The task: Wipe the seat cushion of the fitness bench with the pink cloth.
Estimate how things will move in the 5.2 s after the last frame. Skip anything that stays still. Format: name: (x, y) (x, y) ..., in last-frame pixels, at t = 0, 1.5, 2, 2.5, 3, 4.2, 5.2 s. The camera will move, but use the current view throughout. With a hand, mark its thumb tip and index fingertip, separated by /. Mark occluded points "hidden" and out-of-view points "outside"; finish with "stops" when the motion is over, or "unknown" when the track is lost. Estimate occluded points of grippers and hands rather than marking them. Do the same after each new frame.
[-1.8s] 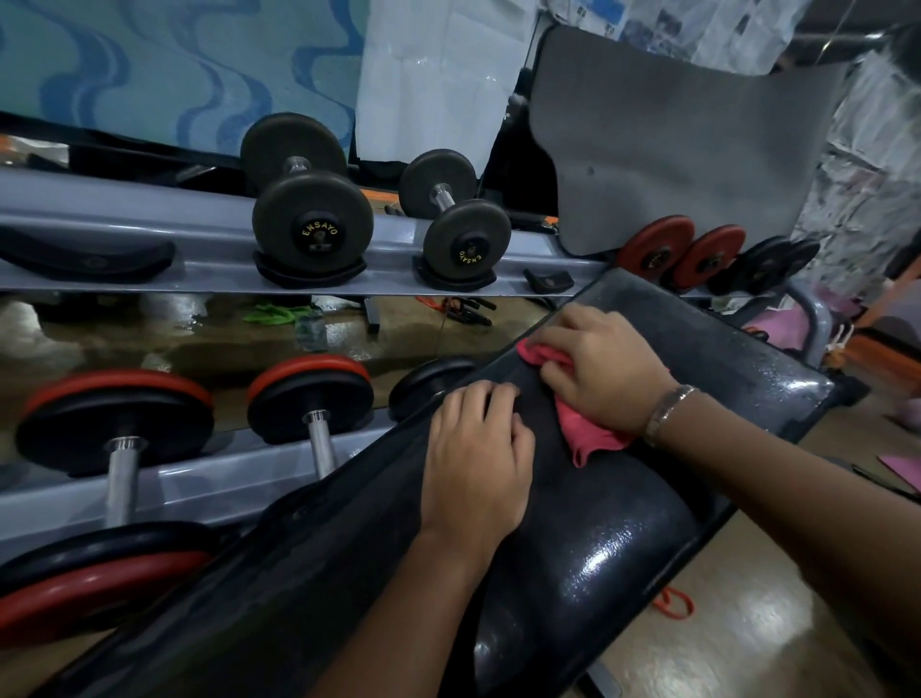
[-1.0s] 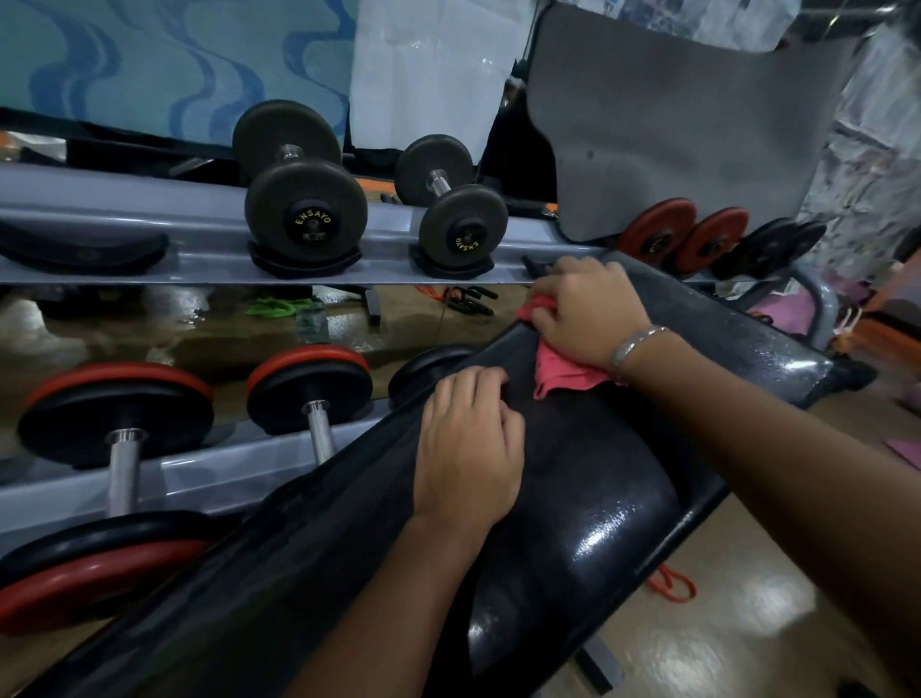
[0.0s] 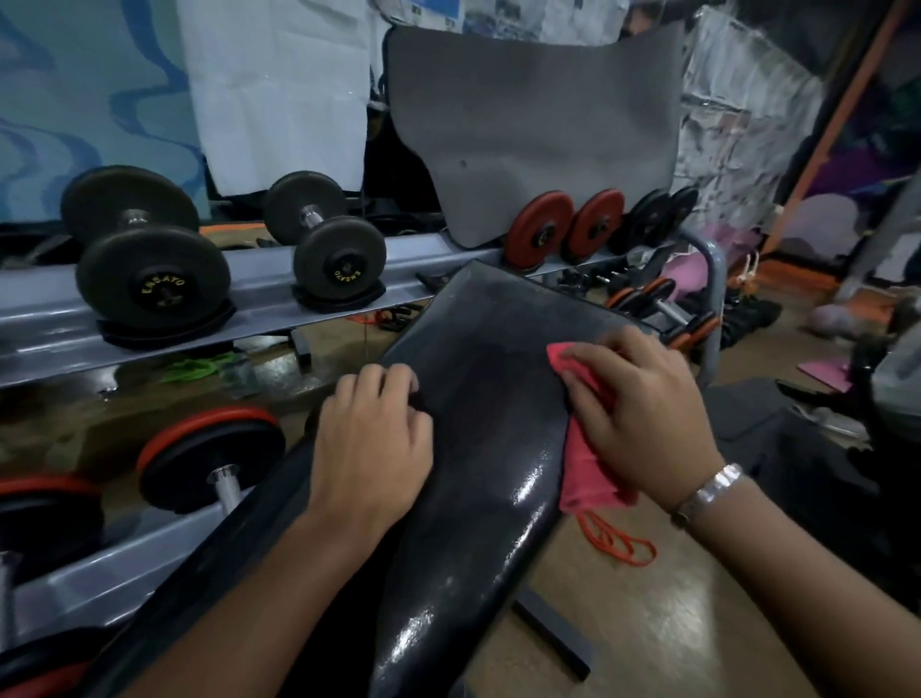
pink cloth: (586, 439) (591, 432) (573, 404) (537, 366) (509, 382) (451, 354) (615, 386)
left hand: (405, 416)/(409, 399) (495, 400)/(493, 375) (450, 371)/(453, 346) (450, 368)/(451, 343) (452, 372)/(448, 345) (429, 379)/(425, 340) (450, 352)/(453, 328)
right hand: (572, 370)/(569, 352) (547, 375)/(533, 357) (533, 344)/(521, 333) (499, 302)/(492, 299) (467, 326)/(463, 325) (402, 297)/(415, 291) (596, 324)/(590, 309)

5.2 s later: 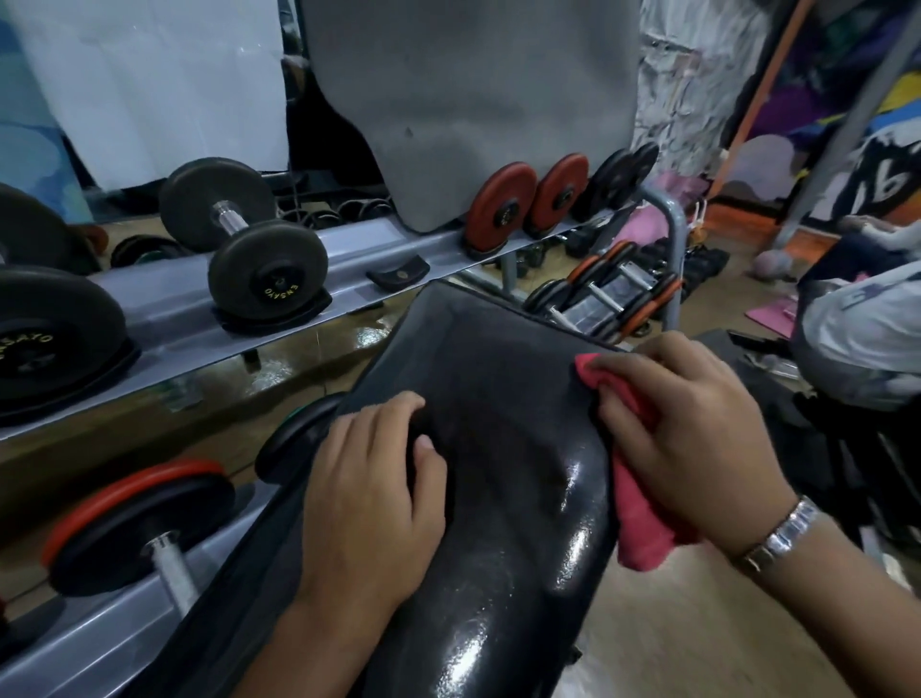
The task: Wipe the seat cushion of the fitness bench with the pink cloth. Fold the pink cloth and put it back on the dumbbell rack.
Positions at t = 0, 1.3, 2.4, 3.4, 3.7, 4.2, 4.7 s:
pink cloth: (632, 468) (577, 389) (471, 340) outside outside hidden hidden
left hand: (422, 440)/(422, 399) (417, 410)/(423, 389) (410, 410)/(420, 393) outside unknown
right hand: (603, 386)/(592, 361) (523, 317)/(510, 312) (417, 292)/(417, 291) outside unknown

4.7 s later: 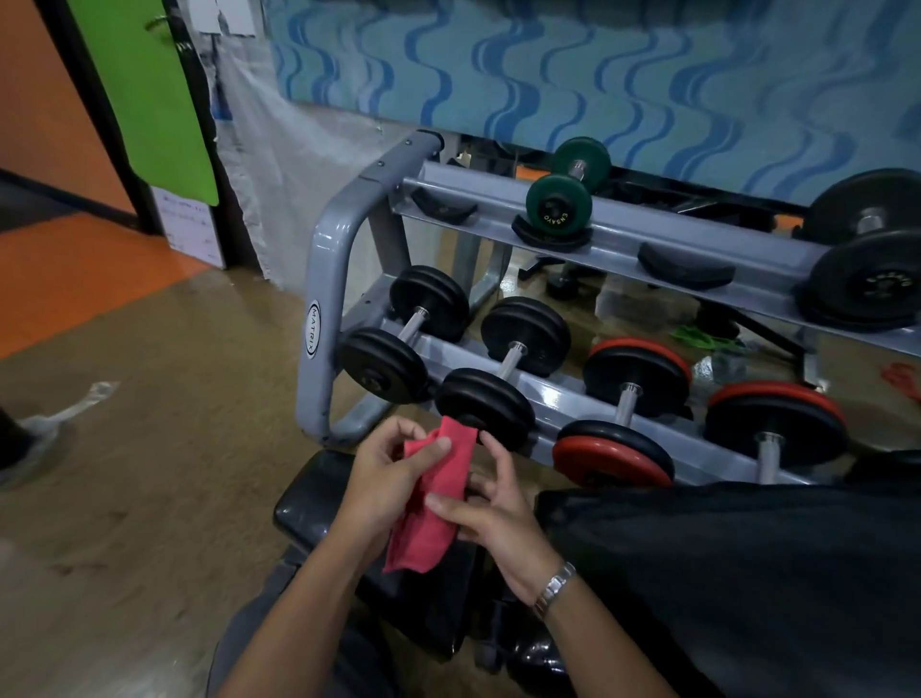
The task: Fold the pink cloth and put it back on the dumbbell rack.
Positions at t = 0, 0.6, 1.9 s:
pink cloth: (432, 494) (454, 506) (435, 460)
left hand: (450, 441)/(431, 449) (437, 475)/(415, 455) (404, 417)/(447, 429)
right hand: (425, 505)/(471, 433) (481, 476)/(467, 457) (482, 425)/(450, 430)

